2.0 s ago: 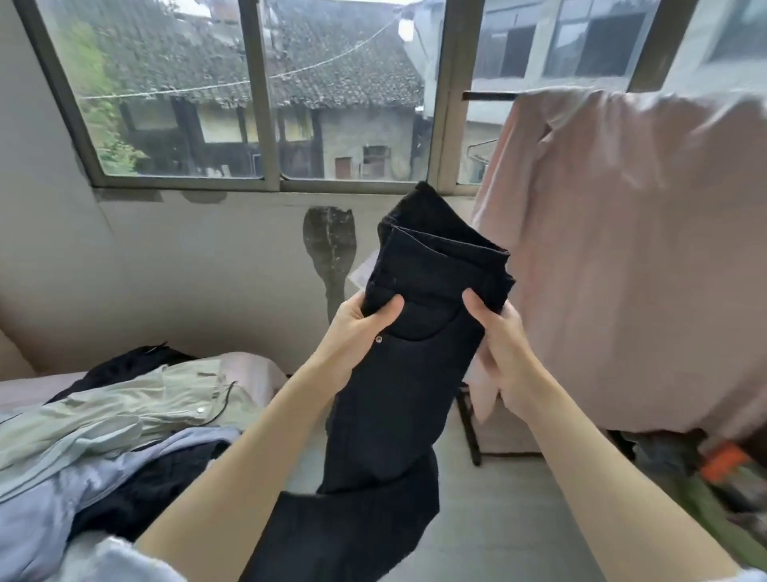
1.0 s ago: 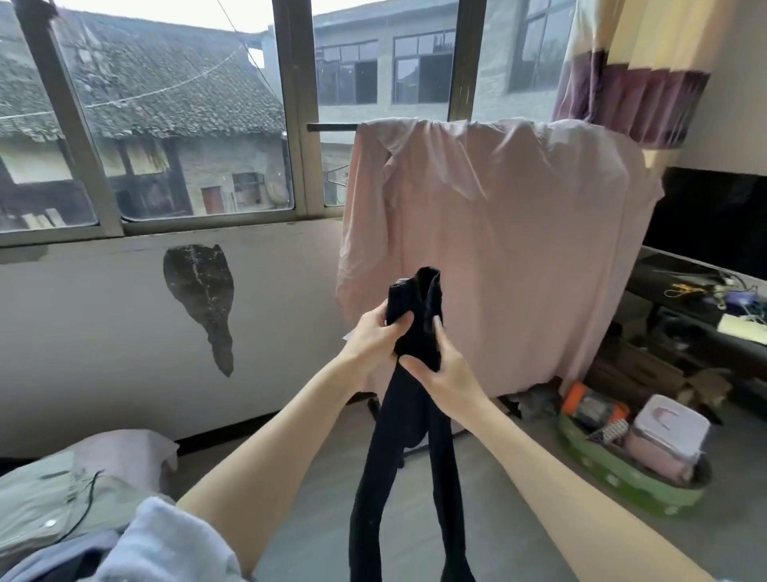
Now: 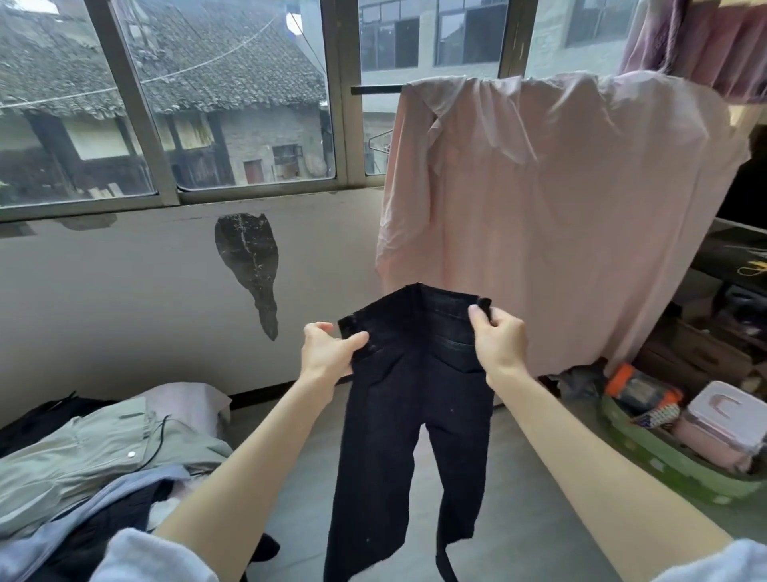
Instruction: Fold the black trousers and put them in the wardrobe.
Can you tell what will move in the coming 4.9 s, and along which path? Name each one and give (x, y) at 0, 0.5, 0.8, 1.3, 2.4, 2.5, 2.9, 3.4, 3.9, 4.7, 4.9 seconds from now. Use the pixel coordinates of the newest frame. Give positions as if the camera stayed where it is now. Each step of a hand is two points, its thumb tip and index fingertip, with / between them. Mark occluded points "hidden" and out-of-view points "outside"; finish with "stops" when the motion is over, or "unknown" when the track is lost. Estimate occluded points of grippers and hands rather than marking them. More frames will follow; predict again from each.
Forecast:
black trousers: (413, 402) (422, 458) (420, 466) (422, 449) (422, 428) (397, 435) outside outside outside outside outside
left hand: (364, 333)/(342, 332) (412, 330)/(423, 325) (408, 348)/(432, 328) (411, 340)/(432, 308) (397, 313)/(371, 311) (343, 317)/(317, 311) outside unknown
right hand: (474, 307)/(479, 333) (433, 325)/(417, 327) (428, 323)/(412, 330) (435, 292)/(422, 292) (457, 219)/(438, 216) (393, 207)/(375, 207) outside outside outside outside outside

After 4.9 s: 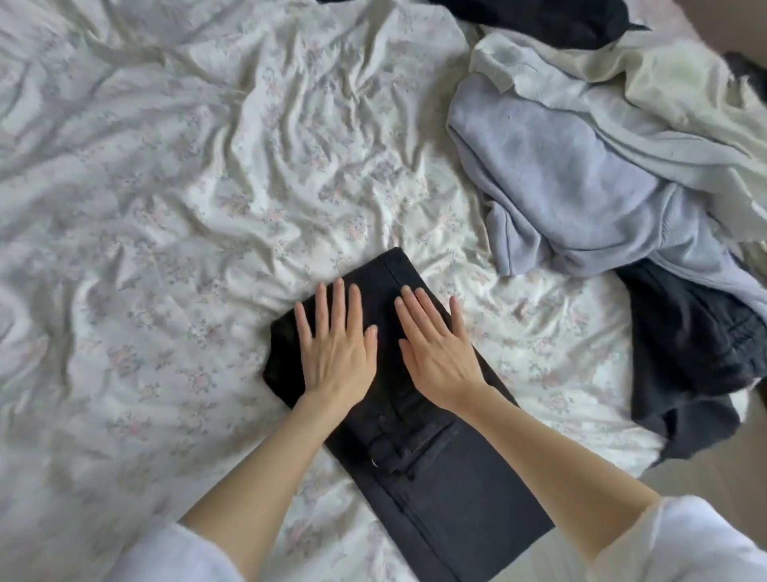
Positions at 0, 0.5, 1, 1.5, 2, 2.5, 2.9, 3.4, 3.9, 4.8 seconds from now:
black trousers: (413, 420) (420, 409) (433, 384) (436, 360) (471, 447) (456, 443) (458, 440) (467, 426) (477, 438) (459, 442)
left hand: (371, 326)/(348, 284) (343, 320)/(315, 289) (340, 297)/(325, 288) (325, 175)/(315, 162) (479, 483)/(482, 411) (414, 366)/(398, 320) (399, 362)/(365, 320) (391, 334)/(368, 322) (415, 387)/(408, 342) (445, 423)/(451, 373)
right hand: (402, 339)/(401, 296) (383, 303)/(344, 259) (417, 237)/(414, 230) (458, 157)/(451, 143) (581, 434)/(549, 405) (476, 391)/(462, 349) (444, 327)/(417, 289) (468, 283)/(459, 262) (546, 352)/(544, 318) (496, 517)/(531, 504)

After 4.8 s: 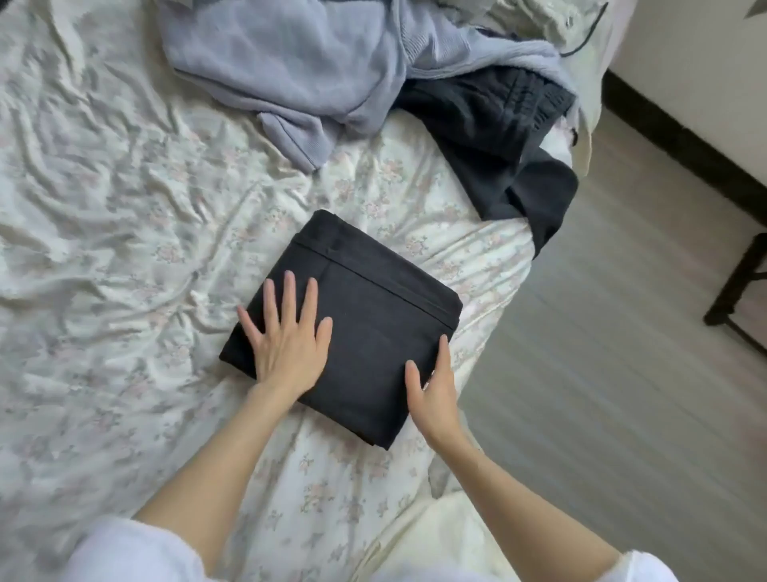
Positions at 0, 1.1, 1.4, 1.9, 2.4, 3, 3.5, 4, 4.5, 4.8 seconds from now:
black trousers: (350, 326) outside hidden hidden hidden hidden hidden hidden hidden hidden
right hand: (408, 361)/(440, 335) outside unknown

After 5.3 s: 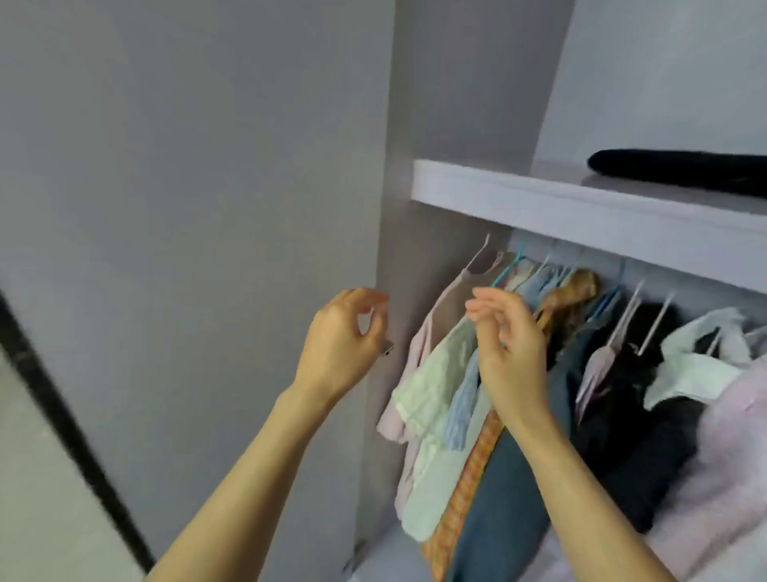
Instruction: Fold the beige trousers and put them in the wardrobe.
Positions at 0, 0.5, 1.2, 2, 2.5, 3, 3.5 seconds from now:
left hand: (381, 302)/(389, 295) outside unknown
right hand: (476, 309)/(464, 290) outside outside unknown

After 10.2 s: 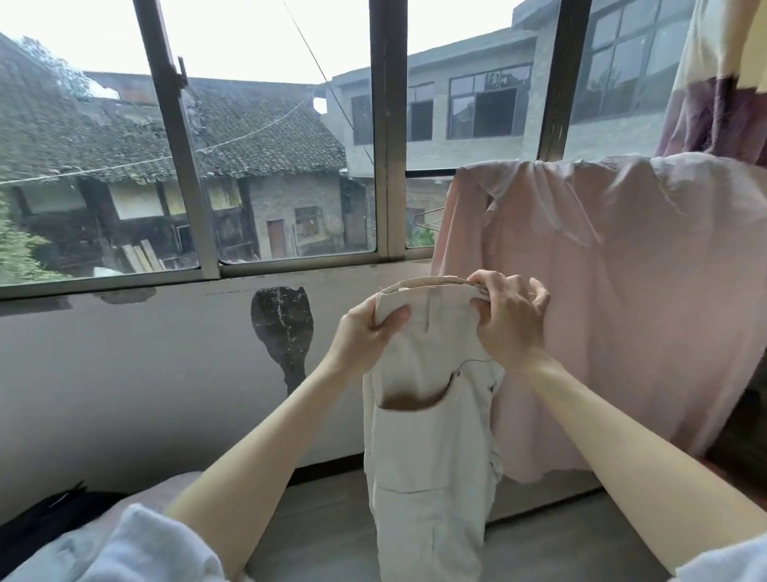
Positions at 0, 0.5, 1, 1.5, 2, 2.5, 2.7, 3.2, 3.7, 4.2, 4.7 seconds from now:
beige trousers: (431, 438) (474, 525) hidden hidden hidden hidden hidden hidden hidden hidden hidden
left hand: (407, 310)/(409, 298) (455, 389)/(428, 404) unknown
right hand: (478, 298)/(472, 279) (537, 326)/(504, 306) unknown

